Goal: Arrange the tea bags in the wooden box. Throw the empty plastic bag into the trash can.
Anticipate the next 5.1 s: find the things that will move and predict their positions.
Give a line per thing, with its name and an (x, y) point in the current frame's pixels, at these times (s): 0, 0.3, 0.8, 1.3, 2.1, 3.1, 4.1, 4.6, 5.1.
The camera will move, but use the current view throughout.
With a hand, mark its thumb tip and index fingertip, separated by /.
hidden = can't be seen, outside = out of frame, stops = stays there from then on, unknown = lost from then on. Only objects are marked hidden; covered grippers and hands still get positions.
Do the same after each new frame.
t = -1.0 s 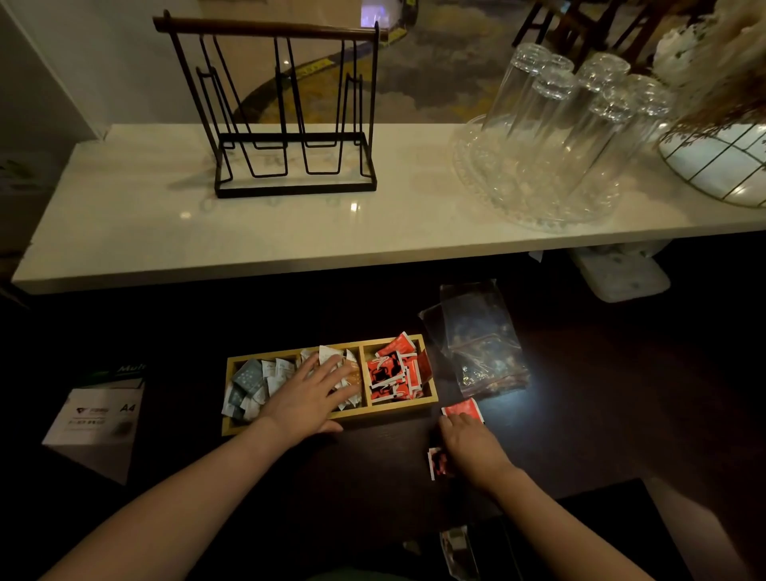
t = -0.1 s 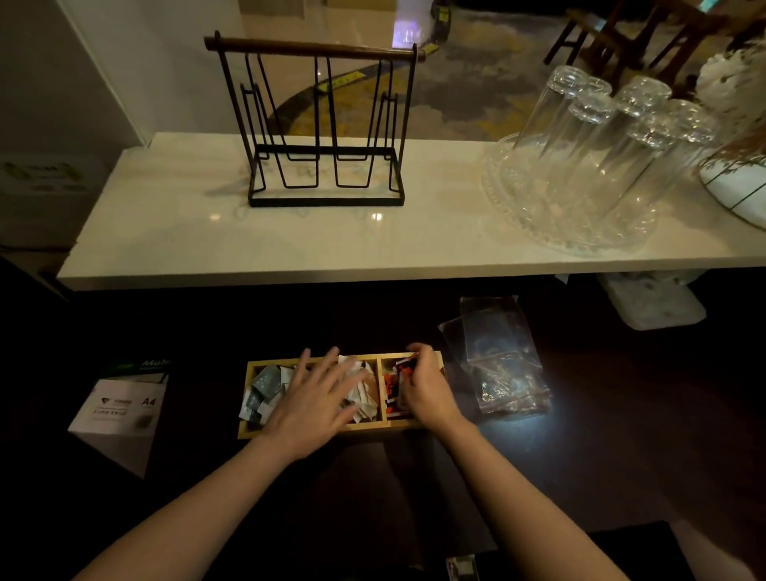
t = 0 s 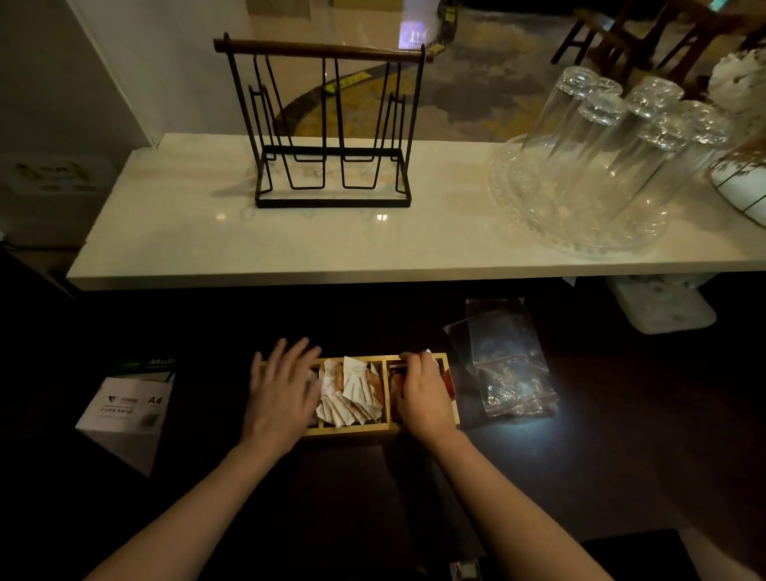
empty clear plastic bags: (506, 358) (506, 358) (506, 358) (509, 354) (455, 356) (357, 402) (340, 379) (363, 411) (353, 397)
left hand: (321, 374)/(313, 346) (285, 399)/(279, 366) (305, 404)/(302, 373) (305, 415)/(292, 403) (315, 372)/(311, 355) (359, 387)/(350, 381) (332, 376)/(331, 354) (296, 365)/(321, 365) (346, 429)/(344, 385)
right hand: (401, 375)/(402, 357) (395, 385)/(412, 357) (408, 375)/(424, 349) (460, 365)/(474, 326) (460, 388)/(461, 353) (407, 322)/(372, 347) (369, 355)/(391, 301) (409, 388)/(408, 401) (387, 350)/(374, 337)

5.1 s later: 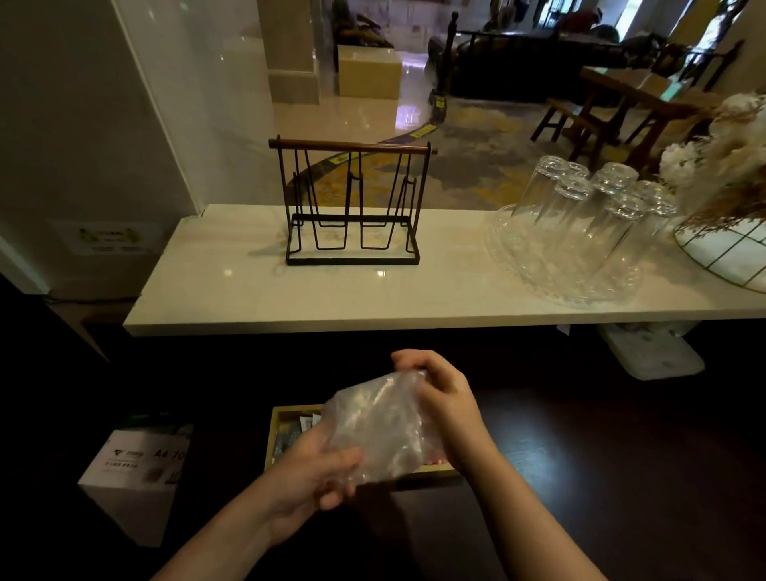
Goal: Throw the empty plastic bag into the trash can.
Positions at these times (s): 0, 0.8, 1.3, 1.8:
empty clear plastic bags: (378, 429) (525, 531) outside outside
left hand: (375, 455)/(368, 420) (460, 569)/(476, 540) outside outside
right hand: (407, 387)/(397, 373) (500, 554)/(491, 547) outside outside

